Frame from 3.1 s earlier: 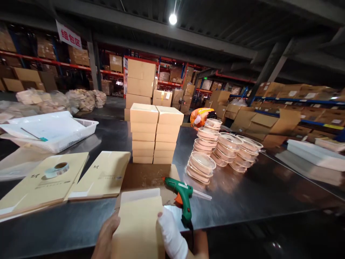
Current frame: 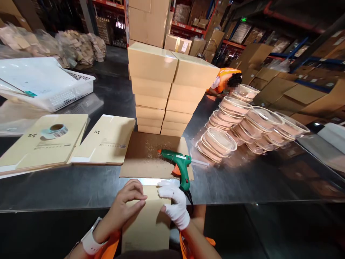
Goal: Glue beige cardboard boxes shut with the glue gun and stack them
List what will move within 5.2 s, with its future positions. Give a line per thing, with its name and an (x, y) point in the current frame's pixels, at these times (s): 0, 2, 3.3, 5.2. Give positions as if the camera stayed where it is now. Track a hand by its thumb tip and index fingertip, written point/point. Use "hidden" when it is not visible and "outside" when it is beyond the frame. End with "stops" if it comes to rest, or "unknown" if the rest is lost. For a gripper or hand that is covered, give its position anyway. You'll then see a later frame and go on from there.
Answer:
beige cardboard box: (147, 216) (130, 178) (149, 196) (140, 196)
green glue gun: (179, 164) (179, 164) (179, 164) (180, 187)
bunch of oval paper bowls with lids: (220, 141) (186, 199) (152, 197) hidden
left hand: (145, 198)/(146, 201) (113, 188)/(117, 178) (127, 231)/(134, 192) (130, 193)/(123, 180)
right hand: (162, 210)/(159, 197) (216, 232)/(226, 183) (166, 213)/(161, 184) (178, 203)/(169, 205)

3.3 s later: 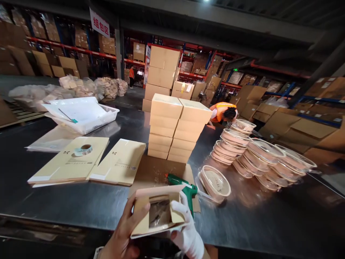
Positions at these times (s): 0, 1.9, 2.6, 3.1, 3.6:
beige cardboard box: (156, 212) (147, 216) (162, 212) (162, 208) (163, 208)
green glue gun: (183, 187) (184, 207) (192, 190) stops
left hand: (137, 243)/(144, 207) (138, 211)/(134, 197) (146, 214)/(139, 197) (156, 219)/(161, 212) (155, 217)/(160, 215)
right hand: (171, 230)/(167, 204) (182, 223)/(174, 227) (176, 227)/(196, 184) (173, 233)/(172, 223) (173, 231)/(175, 216)

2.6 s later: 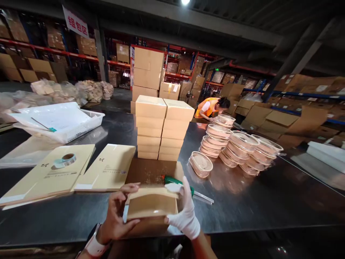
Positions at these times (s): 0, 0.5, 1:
left hand: (136, 213)/(127, 198) (147, 217)/(151, 209) (145, 215)/(150, 212)
right hand: (166, 221)/(183, 177) (163, 226)/(162, 218) (163, 225)/(165, 211)

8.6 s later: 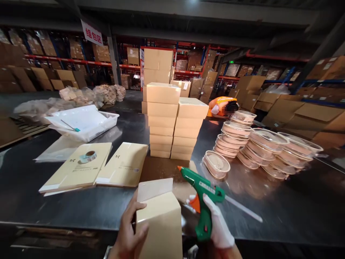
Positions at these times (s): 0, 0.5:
beige cardboard box: (159, 223) (160, 231)
green glue gun: (203, 193) (192, 185)
right hand: (200, 193)/(192, 199) (176, 219)/(183, 188)

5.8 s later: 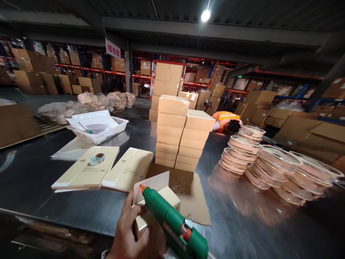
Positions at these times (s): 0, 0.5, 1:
green glue gun: hidden (193, 213) (208, 197)
left hand: (143, 220)/(145, 208) (143, 218)/(144, 209) (148, 207)/(150, 196)

